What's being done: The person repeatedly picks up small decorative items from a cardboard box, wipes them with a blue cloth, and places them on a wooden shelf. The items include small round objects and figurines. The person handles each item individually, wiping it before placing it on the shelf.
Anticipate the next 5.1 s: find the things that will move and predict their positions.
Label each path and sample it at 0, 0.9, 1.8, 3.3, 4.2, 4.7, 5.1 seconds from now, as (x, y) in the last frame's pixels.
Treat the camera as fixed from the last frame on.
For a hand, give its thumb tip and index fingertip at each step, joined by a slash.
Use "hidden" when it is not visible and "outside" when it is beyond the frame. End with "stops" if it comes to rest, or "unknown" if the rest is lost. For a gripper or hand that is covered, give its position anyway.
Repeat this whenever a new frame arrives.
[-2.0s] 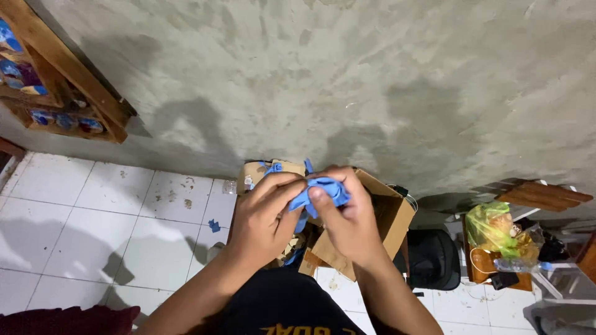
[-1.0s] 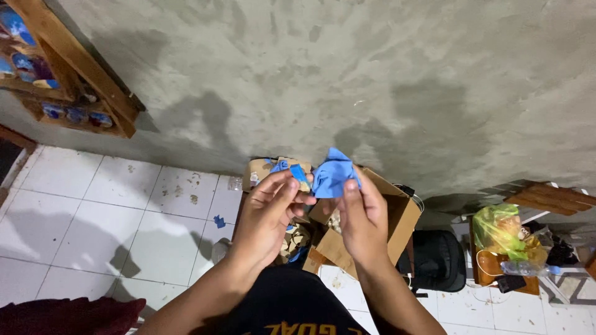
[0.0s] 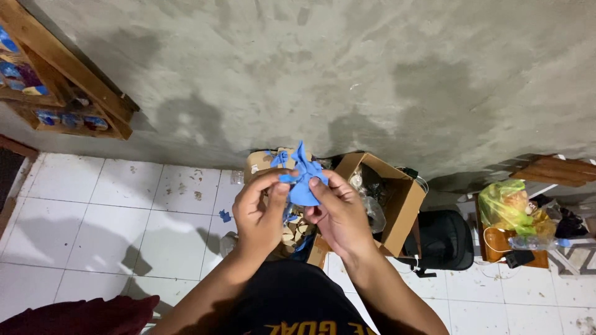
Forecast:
larger blue cloth: (305, 180) (295, 203) (273, 171) stops
small narrow blue resin charm: (287, 179) (245, 215) (103, 213) outside outside outside outside
left hand: (283, 183)/(292, 176) (241, 213)/(248, 200) (66, 219)/(86, 206) outside outside outside outside
right hand: (312, 182)/(305, 176) (297, 191)/(298, 192) (92, 223)/(99, 233) outside outside outside outside

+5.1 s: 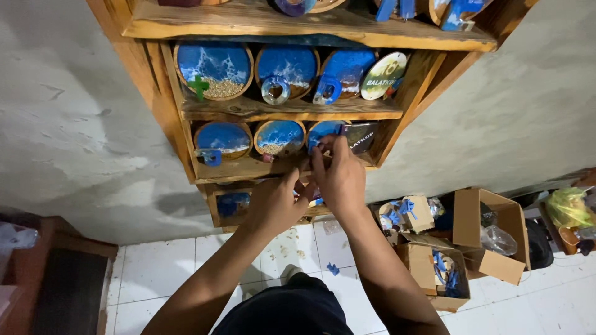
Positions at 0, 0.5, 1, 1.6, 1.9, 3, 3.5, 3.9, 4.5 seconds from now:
clear plastic bag: (498, 240) (498, 240) (498, 240) (498, 240) (498, 240) (498, 240) (498, 240) (498, 240) (483, 247)
left hand: (317, 188)/(304, 170) (318, 186)/(310, 171) (292, 241)/(297, 218) (309, 267)/(313, 252) (346, 269)/(348, 261) (392, 274)/(379, 272) (456, 236)/(445, 235) (477, 244)/(468, 244) (516, 251)/(512, 248)
right hand: (313, 153)/(326, 148) (318, 158)/(327, 156) (301, 242)/(302, 229) (313, 288)/(318, 300) (354, 291)/(347, 287) outside (518, 329)/outside (528, 267)/(523, 270) (487, 255)/(484, 254)

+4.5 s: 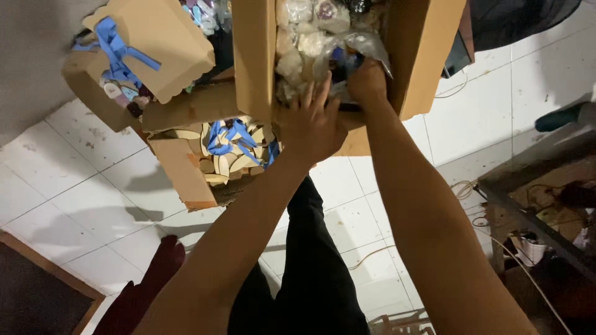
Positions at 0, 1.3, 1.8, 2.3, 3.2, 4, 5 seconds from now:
round blue resin pendant: hidden hidden hidden (335, 67) (385, 70) (97, 177) (45, 242)
smaller blue cloth: (111, 40) (111, 40) (111, 40) (111, 40) (111, 40) (111, 40) (127, 210)
clear plastic bag: (352, 59) (333, 73) (320, 75) (309, 100) (339, 19) stops
left hand: (339, 119)/(333, 110) (340, 71)/(309, 74) (301, 63)/(300, 63) (299, 94)/(299, 97) (377, 81)/(363, 39) (97, 183)/(98, 174) (62, 239)/(58, 219)
right hand: (359, 75)/(362, 69) (327, 128)/(310, 95) (334, 90)/(331, 83) (373, 68)/(368, 64) (390, 85)/(386, 77) (129, 85)/(117, 45) (130, 211)/(128, 207)

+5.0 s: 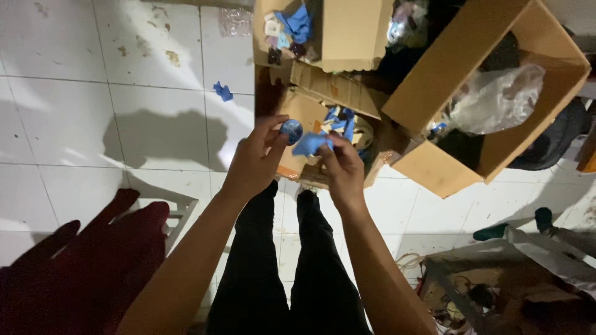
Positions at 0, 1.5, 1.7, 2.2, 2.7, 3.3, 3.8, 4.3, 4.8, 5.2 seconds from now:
smaller blue cloth: (312, 143) outside hidden outside outside hidden hidden hidden hidden hidden
left hand: (285, 137)/(288, 117) outside outside unknown
right hand: (326, 146)/(327, 142) outside unknown

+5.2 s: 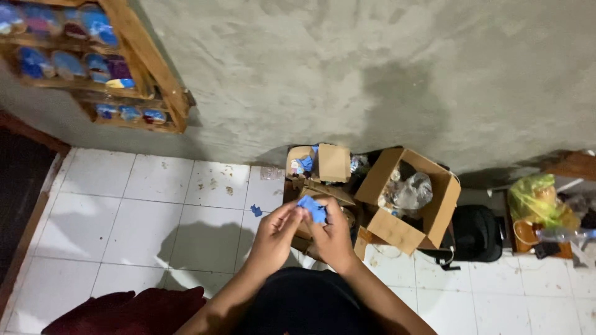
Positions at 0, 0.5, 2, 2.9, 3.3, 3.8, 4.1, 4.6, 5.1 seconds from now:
round blue resin pendant: hidden (263, 204) (325, 174) (364, 139) (371, 133) (376, 142) stops
smaller blue cloth: (313, 208) (309, 188) (334, 179) (344, 177) (340, 178) (345, 174) (346, 172) (339, 170) (339, 178)
left hand: (301, 212)/(313, 207) (254, 213)/(257, 192) (329, 176)/(328, 166) (365, 142)/(357, 135) (372, 137)/(363, 128) (377, 149)/(373, 138) (377, 144)/(371, 135) (383, 146)/(374, 140) (383, 141)/(373, 131)
right hand: (305, 213)/(307, 209) (281, 196)/(275, 192) (343, 179)/(345, 168) (384, 143)/(388, 136) (383, 143)/(382, 138) (390, 138)/(392, 131) (395, 138)/(393, 132) (392, 137)/(391, 133) (386, 150)/(383, 147)

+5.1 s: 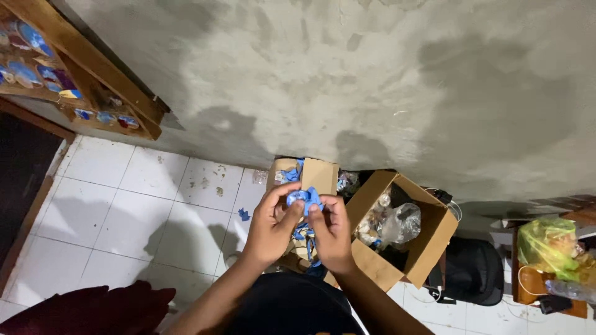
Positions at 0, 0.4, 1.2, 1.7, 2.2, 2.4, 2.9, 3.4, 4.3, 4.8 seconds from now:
round blue resin pendant: (297, 198) (302, 201) (274, 198) (234, 204) (33, 179) outside outside outside outside outside
smaller blue cloth: (313, 199) (315, 198) (291, 221) (302, 161) stops
left hand: (299, 202)/(297, 184) (304, 206)/(296, 189) (275, 199)/(266, 193) (231, 204)/(225, 195) (11, 186)/(35, 185) outside outside outside outside outside
right hand: (313, 206)/(313, 201) (320, 207)/(317, 200) (295, 219)/(295, 217) (265, 204)/(266, 203) (43, 184)/(58, 183) outside outside outside outside outside

